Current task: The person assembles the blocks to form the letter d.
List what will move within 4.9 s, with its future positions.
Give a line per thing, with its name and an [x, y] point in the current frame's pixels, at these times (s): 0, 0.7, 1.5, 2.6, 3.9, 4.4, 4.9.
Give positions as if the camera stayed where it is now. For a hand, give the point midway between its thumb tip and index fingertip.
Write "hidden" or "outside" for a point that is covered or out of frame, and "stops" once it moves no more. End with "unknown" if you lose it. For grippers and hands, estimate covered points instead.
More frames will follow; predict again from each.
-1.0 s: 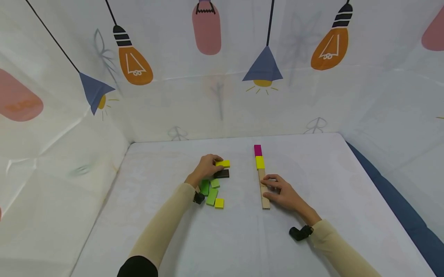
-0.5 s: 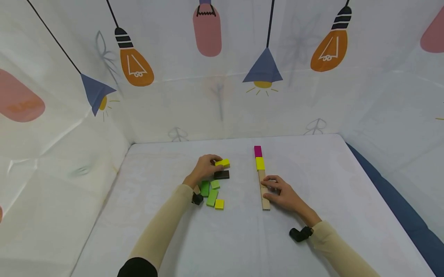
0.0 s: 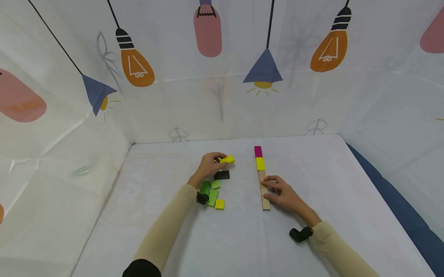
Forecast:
yellow rectangular block: [227, 160] [240, 163] [248, 168] stops
left hand: [228, 162] [242, 165] [250, 170] [253, 170] [230, 171] [228, 175] [228, 176]

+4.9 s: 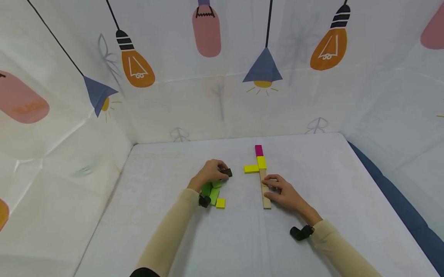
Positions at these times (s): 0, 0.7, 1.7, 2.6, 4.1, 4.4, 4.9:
dark brown block: [225, 172] [232, 171] [237, 168] [238, 170] stops
left hand: [229, 175] [234, 174] [241, 170] [242, 172] [199, 183] [194, 187] [194, 190]

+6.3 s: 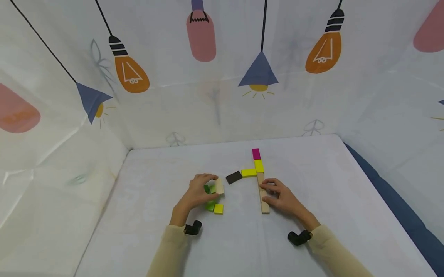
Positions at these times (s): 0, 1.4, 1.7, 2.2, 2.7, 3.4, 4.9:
green rectangular block: [207, 189] [207, 189] [201, 192] [192, 197] [188, 194] [188, 195] [219, 205]
light green rectangular block: [210, 206] [210, 206] [212, 200] [198, 200] [196, 203] [196, 203] hidden
light green square block: [213, 189] [213, 189] [208, 189] [199, 191] stops
yellow square block: [219, 209] [219, 209] [219, 210] [205, 209] stops
left hand: [219, 189] [220, 192] [221, 198] [204, 196] [188, 196] [186, 197] [218, 208]

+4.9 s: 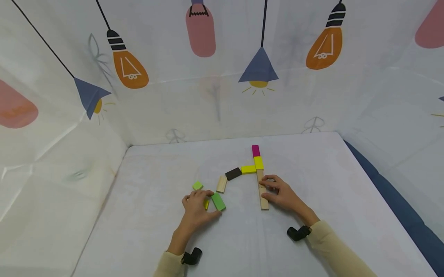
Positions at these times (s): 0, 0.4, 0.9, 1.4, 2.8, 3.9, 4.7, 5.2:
light green rectangular block: hidden hidden hidden hidden [195, 200] [197, 196] [229, 207] [237, 211]
left hand: [217, 205] [219, 207] [221, 206] [221, 206] [195, 202] [199, 199] [231, 211] [240, 215]

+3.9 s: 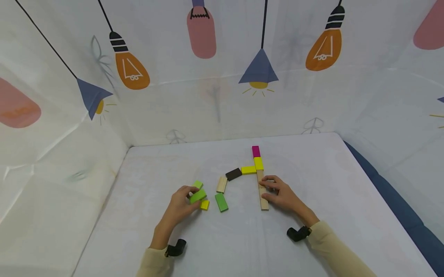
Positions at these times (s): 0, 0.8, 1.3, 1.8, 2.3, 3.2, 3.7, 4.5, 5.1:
light green rectangular block: [198, 196] [230, 207] [238, 211] stops
left hand: [199, 199] [232, 211] [240, 215] [240, 215] [238, 211] [225, 182] [222, 183] [220, 198] [220, 196]

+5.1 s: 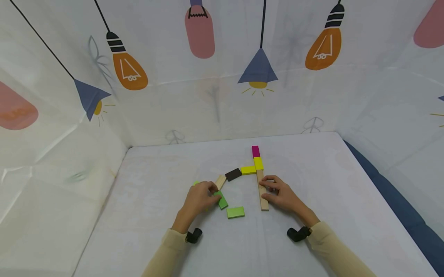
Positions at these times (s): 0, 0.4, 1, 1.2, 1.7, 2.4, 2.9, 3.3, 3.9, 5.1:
light green square block: [196, 183] [196, 183] [196, 183] [196, 183] [196, 183] [196, 183] [197, 186] [198, 186] [199, 185] [245, 203]
left hand: [220, 196] [232, 202] [239, 214] [239, 214] [236, 209] [206, 189] [199, 188] [198, 189] [198, 188] [245, 207]

